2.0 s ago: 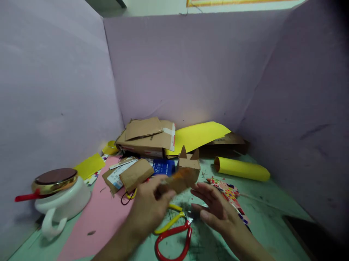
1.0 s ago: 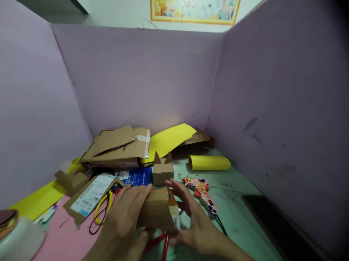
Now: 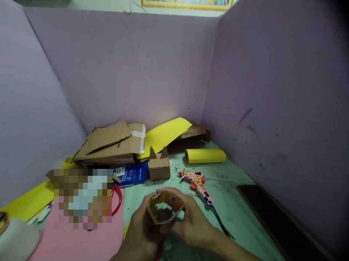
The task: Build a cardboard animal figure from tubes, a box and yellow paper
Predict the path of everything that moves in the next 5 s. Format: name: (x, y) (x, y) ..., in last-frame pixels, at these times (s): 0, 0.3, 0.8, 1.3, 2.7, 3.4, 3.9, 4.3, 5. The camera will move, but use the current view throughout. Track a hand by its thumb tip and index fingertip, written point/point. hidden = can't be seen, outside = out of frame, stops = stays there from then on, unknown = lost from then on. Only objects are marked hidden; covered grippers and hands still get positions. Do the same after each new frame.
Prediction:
short brown cardboard tube: (165, 212) (168, 202) (161, 230) (168, 210) (167, 220) (166, 220) (166, 218) (155, 199) (164, 203)
left hand: (171, 221)/(165, 197) (149, 208)/(151, 189) (151, 210)/(153, 222) (133, 189)/(128, 201) (153, 237)/(147, 248) (158, 233)/(150, 256) (151, 219)/(151, 226) (145, 213)/(142, 224) (147, 221)/(146, 211)
right hand: (161, 234)/(157, 194) (161, 231)/(162, 192) outside/(149, 209) (168, 218)/(161, 190) (167, 209)/(163, 196) (163, 226)/(158, 208) (170, 202)/(167, 187) (167, 201)/(166, 200) (170, 204)/(169, 183)

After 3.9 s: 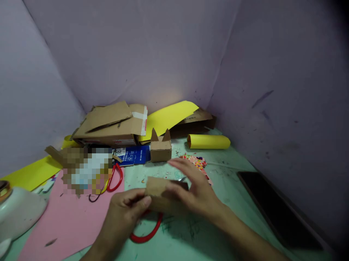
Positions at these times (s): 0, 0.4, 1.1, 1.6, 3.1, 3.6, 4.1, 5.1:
short brown cardboard tube: (166, 196) (154, 180) (156, 186) (147, 198) (134, 194) (170, 190) (161, 192) (128, 168)
left hand: (151, 196)/(151, 202) (145, 190)/(142, 200) (147, 197)/(147, 188) (150, 200)/(149, 194) (134, 173)/(142, 173) (155, 186)/(154, 182) (165, 201)/(155, 176) (141, 178)/(134, 163)
right hand: (171, 182)/(169, 168) (168, 181)/(167, 180) (172, 184)/(170, 164) (167, 196)/(166, 178) (178, 223)/(155, 167) (160, 207)/(164, 170) (152, 229)/(157, 171) (206, 145)/(201, 138)

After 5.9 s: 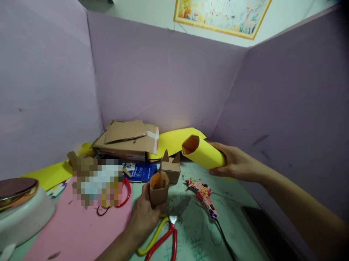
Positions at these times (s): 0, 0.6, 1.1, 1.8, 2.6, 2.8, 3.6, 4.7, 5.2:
yellow paper-covered tube: (204, 154) (151, 155) (147, 155) (129, 161) (137, 164) (137, 165) (134, 165) (134, 164) (138, 166)
left hand: (162, 201)/(155, 180) (137, 184)/(131, 166) (143, 186)/(142, 173) (114, 164)/(108, 169) (124, 170)/(118, 172) (125, 172)/(118, 172) (121, 170)/(116, 171) stops
right hand: (211, 170)/(201, 149) (150, 172)/(150, 150) (144, 171)/(145, 151) (140, 174)/(149, 139) (156, 197)/(162, 167) (156, 197)/(162, 166) (173, 176)/(176, 153) (170, 174)/(185, 152) (150, 176)/(155, 158)

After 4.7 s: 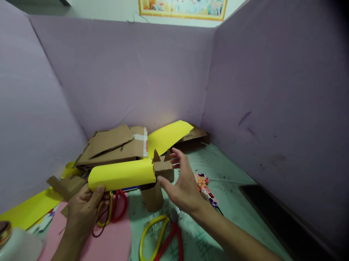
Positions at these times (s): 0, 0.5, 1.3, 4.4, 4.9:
yellow paper-covered tube: (122, 175) (125, 176) (129, 175) (123, 178) (123, 179)
flattened folded cardboard piece: (67, 188) (67, 188) (63, 186) hidden (98, 203)
left hand: (107, 185)/(104, 187) (104, 185)/(103, 189) (87, 177)/(81, 174) unknown
right hand: (160, 176)/(171, 150) (138, 183)/(142, 162) (138, 183)/(143, 163) (138, 187)/(138, 165) (139, 187)/(138, 165)

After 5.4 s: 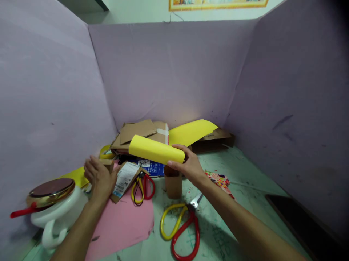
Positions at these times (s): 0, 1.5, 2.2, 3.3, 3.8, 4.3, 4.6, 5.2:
short brown cardboard tube: (173, 183) (176, 181) (183, 180) (183, 183) stops
yellow paper-covered tube: (157, 151) (147, 160) (146, 160) (156, 164) (155, 161) (159, 162) stops
small cardboard box with pointed ears: (186, 155) (186, 155) (186, 155) (189, 157) (200, 150) (206, 140) (197, 141) (204, 144)
left hand: (121, 163)/(99, 153) (130, 164)/(128, 162) (129, 167)/(128, 165) (141, 170)/(136, 167) (140, 164)/(135, 162) (141, 161)/(139, 158) (141, 160)/(141, 157) (144, 162)/(140, 158)
right hand: (167, 164)/(171, 148) (170, 187)/(174, 162) (179, 191)/(178, 168) (185, 163)/(185, 149) (200, 160)/(194, 143) (216, 137)/(191, 123) (207, 130)/(181, 125) (215, 135)/(187, 126)

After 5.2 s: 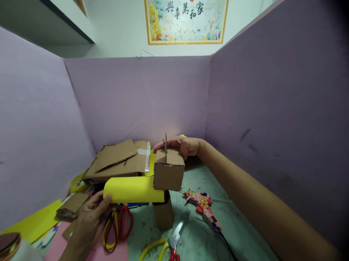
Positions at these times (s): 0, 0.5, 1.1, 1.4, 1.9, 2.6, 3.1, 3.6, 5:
left hand: (113, 196)/(112, 189) (109, 200)/(109, 191) (109, 202)/(111, 194) (111, 202)/(111, 195) (111, 202)/(109, 195) (117, 202)/(113, 197) (120, 206)/(113, 196) (120, 206)/(113, 198) (116, 202)/(115, 195)
right hand: (185, 157)/(157, 150) (181, 157)/(151, 152) (182, 156)/(152, 153) (182, 157)/(151, 153) (183, 154)/(152, 149) (185, 155)/(155, 153) (186, 155)/(158, 153) (179, 158)/(160, 144) (163, 183)/(164, 150)

